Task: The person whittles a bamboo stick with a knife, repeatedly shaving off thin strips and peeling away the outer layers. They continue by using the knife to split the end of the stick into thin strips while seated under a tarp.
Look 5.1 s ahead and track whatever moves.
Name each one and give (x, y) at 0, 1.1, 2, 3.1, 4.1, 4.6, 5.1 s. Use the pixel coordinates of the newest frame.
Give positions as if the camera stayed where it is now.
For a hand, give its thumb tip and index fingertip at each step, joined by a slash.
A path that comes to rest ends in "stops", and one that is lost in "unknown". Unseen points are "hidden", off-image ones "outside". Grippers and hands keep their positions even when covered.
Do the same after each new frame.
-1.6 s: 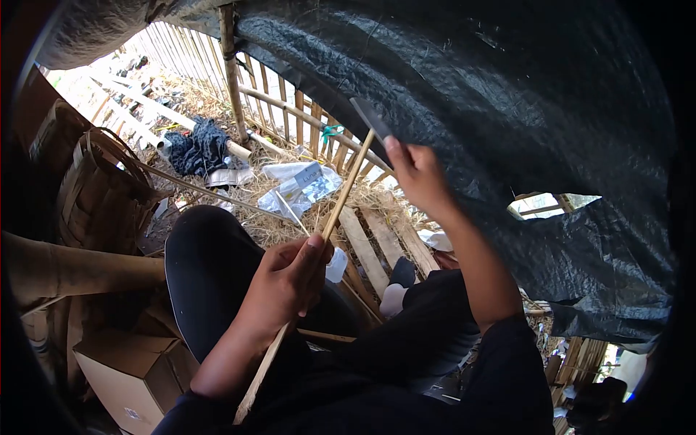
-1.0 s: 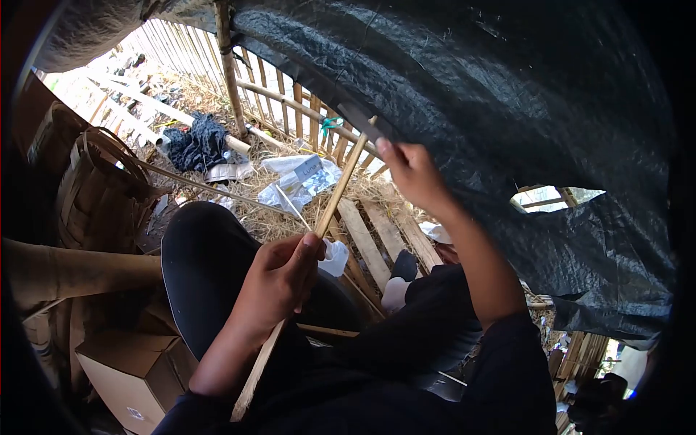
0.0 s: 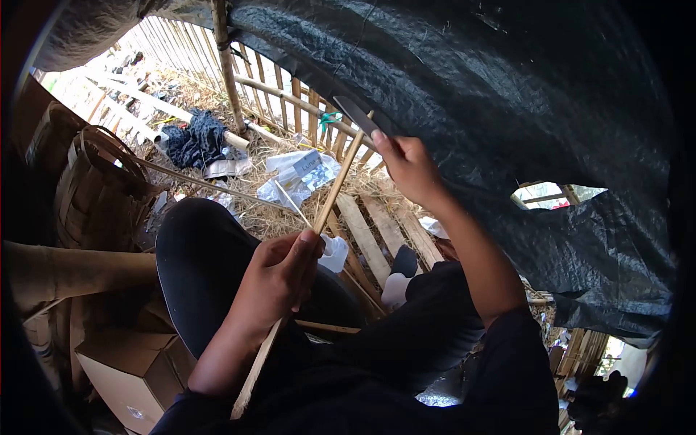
long bamboo stick: (318, 227) (309, 226) (318, 227) (350, 257) (280, 247) (346, 212) (339, 224)
knife with pink handle: (369, 127) (331, 179) (371, 141) (419, 138) (424, 181) (374, 189) (338, 226)
left hand: (311, 226)/(324, 258) (298, 222)/(315, 256) (310, 220)/(325, 254) (357, 260)/(364, 274) (270, 197)/(305, 239) (345, 202)/(354, 236) (336, 225)/(343, 254)
right hand: (374, 133)/(389, 166) (338, 183)/(360, 211) (379, 148)/(392, 181) (407, 146)/(409, 164) (443, 151)/(408, 191) (380, 168)/(389, 198) (351, 208)/(367, 229)

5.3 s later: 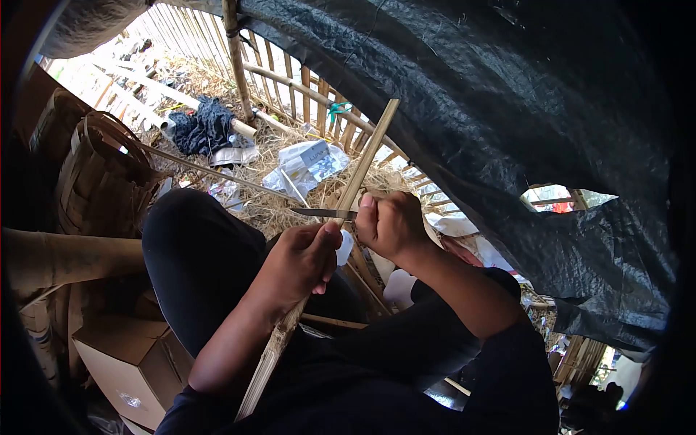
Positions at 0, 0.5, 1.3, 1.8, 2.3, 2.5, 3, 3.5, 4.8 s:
long bamboo stick: (335, 221) (332, 231) (314, 228) (318, 231) (317, 236) (312, 234) (322, 237) (339, 234) (350, 257)
knife with pink handle: (348, 215) (347, 211) (386, 171) (399, 150) (361, 178) (399, 134) (416, 131) (410, 128) (428, 125)
left hand: (337, 218)/(343, 247) (338, 229)/(339, 261) (306, 221)/(320, 258) (308, 229)/(318, 272) (305, 233)/(314, 274) (303, 232)/(312, 274) (312, 244)/(321, 285) (332, 243)/(340, 272) (350, 235)/(370, 253)
right hand: (361, 195)/(372, 217) (362, 197)/(379, 222) (396, 159)/(400, 185) (408, 138)/(415, 164) (373, 164)/(390, 190) (409, 124)/(416, 154) (424, 120)/(430, 143) (383, 143)/(392, 150) (436, 127)/(429, 149)

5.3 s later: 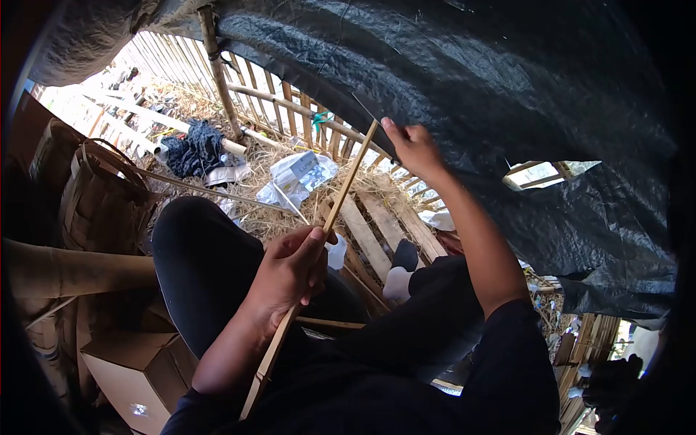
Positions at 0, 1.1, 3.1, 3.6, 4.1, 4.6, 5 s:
long bamboo stick: (324, 232) (315, 225) hidden (294, 224) (280, 227) (291, 227) (304, 224)
knife with pink handle: (377, 121) (371, 121) (342, 146) (326, 155) (354, 119) (309, 167) (350, 145)
left hand: (318, 223)/(335, 239) (304, 220)/(324, 238) unknown
right hand: (382, 119)/(403, 148) (373, 122)/(390, 154) (340, 160)/(361, 189) (328, 170)/(353, 198) (322, 105)/(342, 136) (319, 164)/(350, 196) (345, 161)/(363, 198)

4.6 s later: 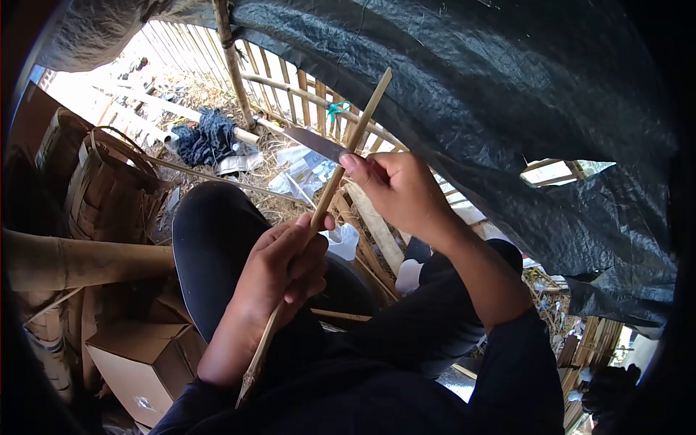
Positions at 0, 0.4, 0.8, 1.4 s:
long bamboo stick: (319, 215) (331, 213) (340, 213) (345, 215)
knife with pink handle: (337, 153) (378, 133) (340, 187) (383, 138)
left hand: (304, 210)/(332, 225) (316, 212)/(341, 227) (326, 216)/(351, 221) (328, 222)/(354, 235)
right hand: (350, 151)/(377, 185) (373, 149)/(389, 188) (361, 177)/(379, 207) (388, 146)/(405, 181)

